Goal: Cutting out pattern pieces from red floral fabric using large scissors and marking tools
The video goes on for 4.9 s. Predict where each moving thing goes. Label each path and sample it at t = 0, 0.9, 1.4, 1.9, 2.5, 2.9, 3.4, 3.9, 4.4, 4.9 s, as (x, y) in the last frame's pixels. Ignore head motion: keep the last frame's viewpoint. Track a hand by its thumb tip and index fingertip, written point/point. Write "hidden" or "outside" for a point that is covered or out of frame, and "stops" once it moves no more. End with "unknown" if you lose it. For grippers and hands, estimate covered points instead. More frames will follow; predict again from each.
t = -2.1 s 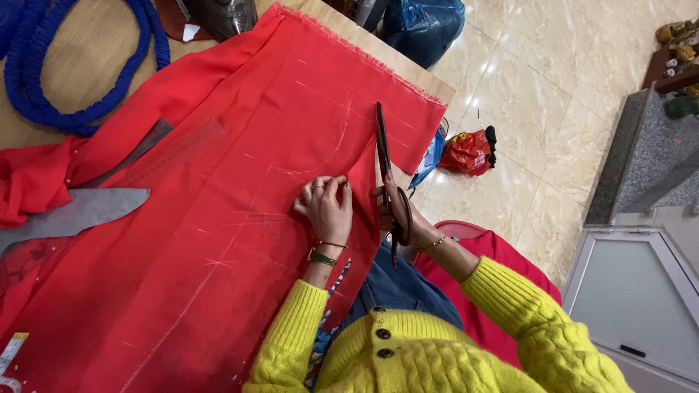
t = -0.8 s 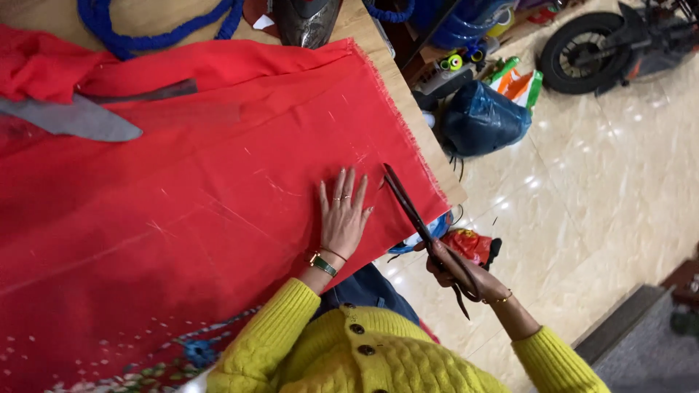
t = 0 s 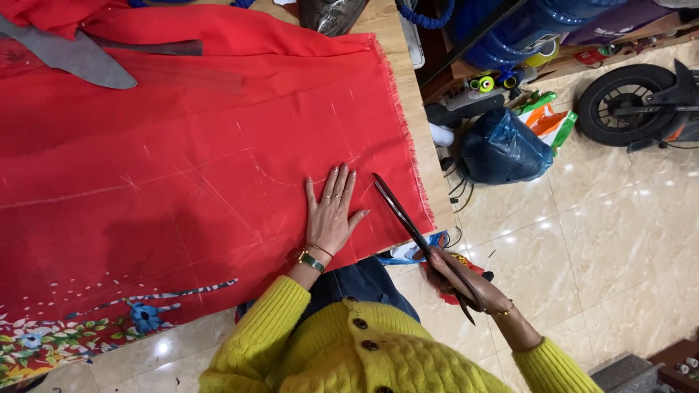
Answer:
large dark tailor's scissors: (425, 247) (418, 240) (414, 237) (414, 236) (407, 225) (404, 222) (404, 220) (403, 222) (416, 218) (423, 190)
red floral fabric: (191, 180) (189, 178) (190, 179) (191, 177) (188, 177) (187, 177) (187, 177) (186, 180) (169, 188) (168, 185)
right hand: (427, 248)/(418, 270) (426, 243)/(413, 262) (415, 238)/(409, 256) (412, 238)/(413, 254) (403, 225)/(403, 244) (397, 224)/(398, 244) (399, 226)/(398, 242) (397, 224)/(401, 239) (407, 234)/(411, 230) (409, 203)/(415, 198)

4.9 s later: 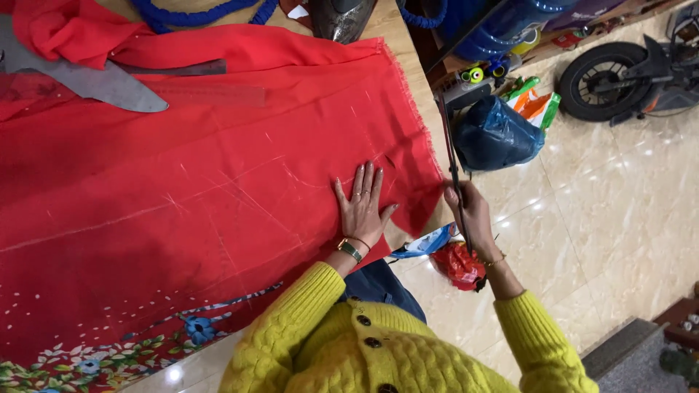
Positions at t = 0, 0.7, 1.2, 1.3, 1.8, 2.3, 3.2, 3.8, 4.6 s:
large dark tailor's scissors: (454, 175) (431, 102) (472, 142) (472, 141) (452, 118) (437, 116) stops
red floral fabric: (213, 196) (225, 206) (233, 207) (234, 207) (242, 207) (247, 210) stops
left hand: (397, 204)/(381, 168) (400, 206)/(385, 170) (420, 208)/(396, 170) (429, 206)/(403, 170) stops
right hand: (443, 188)/(446, 184) (431, 125)/(433, 110) (494, 146)/(476, 148) (494, 144)/(476, 143) (471, 122)/(462, 130) (454, 126)/(423, 123) (459, 126)/(430, 115) (459, 118)/(430, 114) (459, 118)/(434, 113)

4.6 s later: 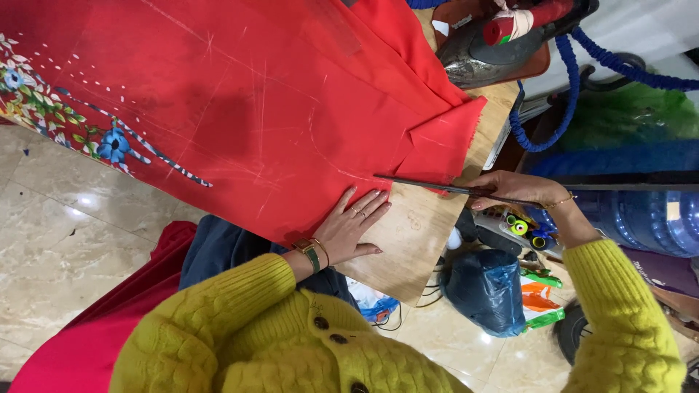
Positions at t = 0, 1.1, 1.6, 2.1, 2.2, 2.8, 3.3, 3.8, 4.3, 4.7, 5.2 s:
large dark tailor's scissors: (454, 189) (443, 193) (432, 194) (430, 197) (427, 197) (415, 199) (412, 199) (410, 202) (406, 200) (397, 198) (397, 201)
red floral fabric: (242, 98) (242, 98) (241, 99) (241, 98) (239, 97) (238, 97) (238, 98) (236, 94) (232, 90) (226, 87) (224, 82)
left hand: (381, 251)/(391, 204) (381, 252)/(391, 204) (381, 252)/(390, 204) (381, 252)/(391, 204) (381, 252)/(391, 204) (379, 252)/(389, 204) (379, 252)/(389, 204) (379, 252)/(388, 205) (372, 265)/(382, 215) (345, 258)/(349, 210) (337, 254)/(340, 208)
right hand: (469, 212)/(455, 193) (439, 208)/(430, 193) (436, 213)/(426, 198) (431, 209)/(428, 199) (426, 210)/(424, 203) (415, 210)/(422, 220) (410, 210)/(422, 218) (404, 208)/(419, 217) (401, 209)/(421, 219) (394, 205)/(412, 219) (396, 210)/(403, 219)

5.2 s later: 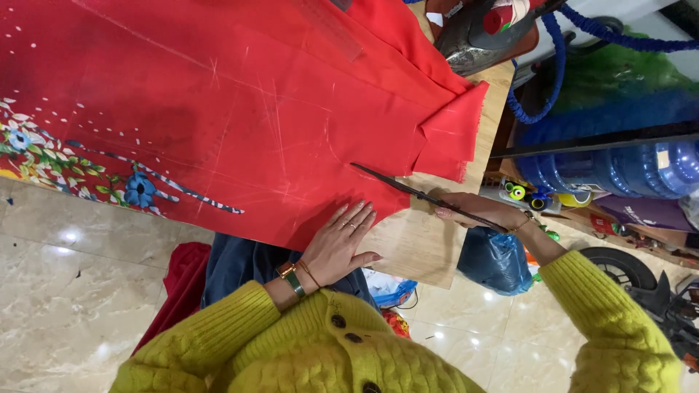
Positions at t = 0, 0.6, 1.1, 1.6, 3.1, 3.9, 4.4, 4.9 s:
large dark tailor's scissors: (427, 198) (420, 201) (416, 201) (411, 202) (389, 206) (370, 203) (370, 209) (359, 207)
red floral fabric: (246, 111) (239, 111) (238, 111) (236, 112) (217, 94) (212, 85) (213, 83) (207, 73)
left hand: (383, 258)/(377, 214) (358, 227)/(349, 184) (354, 226)/(348, 184) (351, 225)/(347, 185) (342, 224)/(343, 187) (338, 222)/(342, 187) (335, 223)/(343, 187) (309, 195)/(314, 158)
right hand: (430, 207)/(434, 213) (421, 207)/(420, 209) (418, 205)/(412, 204) (411, 206)/(413, 191) (395, 215)/(395, 232) (367, 211)/(371, 231) (359, 218)/(369, 235) (356, 216)/(358, 236)

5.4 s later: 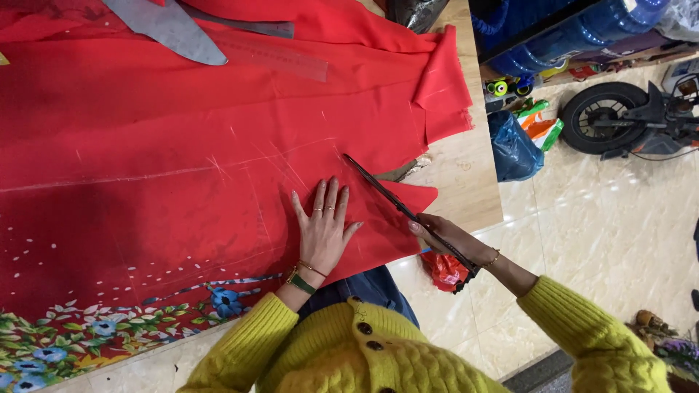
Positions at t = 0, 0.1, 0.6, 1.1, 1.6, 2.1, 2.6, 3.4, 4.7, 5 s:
large dark tailor's scissors: (406, 212) (405, 212) (389, 209) (384, 209) (381, 211) (372, 209) (368, 206) (361, 194) (399, 131) (385, 111)
red floral fabric: (218, 171) (218, 170) (213, 169) (211, 167) (208, 167) (207, 167) (207, 167) (203, 168) (202, 193) (206, 199)
left hand: (361, 222)/(347, 188) (360, 222)/(347, 188) (358, 223)/(346, 188) (357, 223)/(346, 189) (356, 224)/(346, 189) (355, 225)/(346, 189) (354, 225)/(345, 189) (350, 226)/(345, 191) (377, 186)/(350, 153) (382, 183)/(352, 150)
right hand: (407, 218)/(415, 232) (406, 219)/(415, 236) (389, 217)/(398, 234) (383, 214)/(391, 234) (382, 219)/(385, 237) (372, 216)/(373, 231) (368, 214)/(364, 228) (362, 199)/(357, 217) (418, 131)/(398, 139) (412, 111)/(388, 109)

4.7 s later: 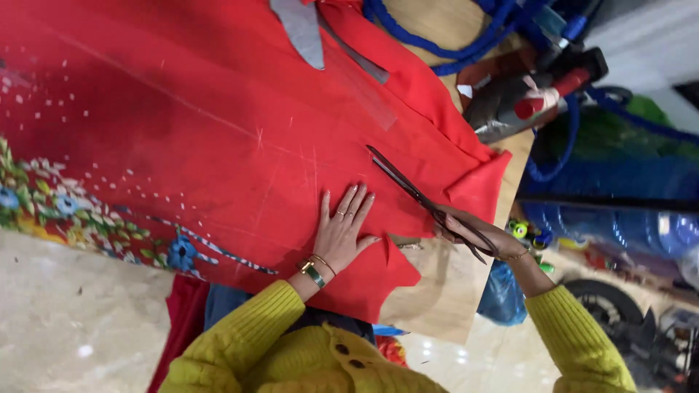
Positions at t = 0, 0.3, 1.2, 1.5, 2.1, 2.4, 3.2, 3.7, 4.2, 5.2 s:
large dark tailor's scissors: (426, 202) (424, 180) (410, 165) (400, 163) (373, 155) (372, 152) (339, 147) (320, 146) (305, 144) (266, 134)
red floral fabric: (235, 147) (234, 155) (236, 153) (233, 152) (228, 150) (225, 149) (220, 146) (217, 144) (214, 142) (167, 129)
left hand: (378, 237)/(373, 195) (383, 237)/(377, 194) (384, 235)/(378, 193) (383, 235)/(378, 192) (382, 235)/(376, 193) (382, 234)/(376, 192) (381, 235)/(374, 193) (380, 235)/(373, 194) (380, 236)/(371, 194) (232, 249)/(216, 211)
right hand: (443, 211)/(420, 208) (446, 193)/(426, 180) (422, 176)/(408, 167) (405, 170)/(392, 165) (373, 160)/(377, 169) (383, 162)/(379, 160) (338, 155)/(350, 166) (312, 152)/(323, 155) (300, 154)/(316, 164) (269, 149)/(276, 160)

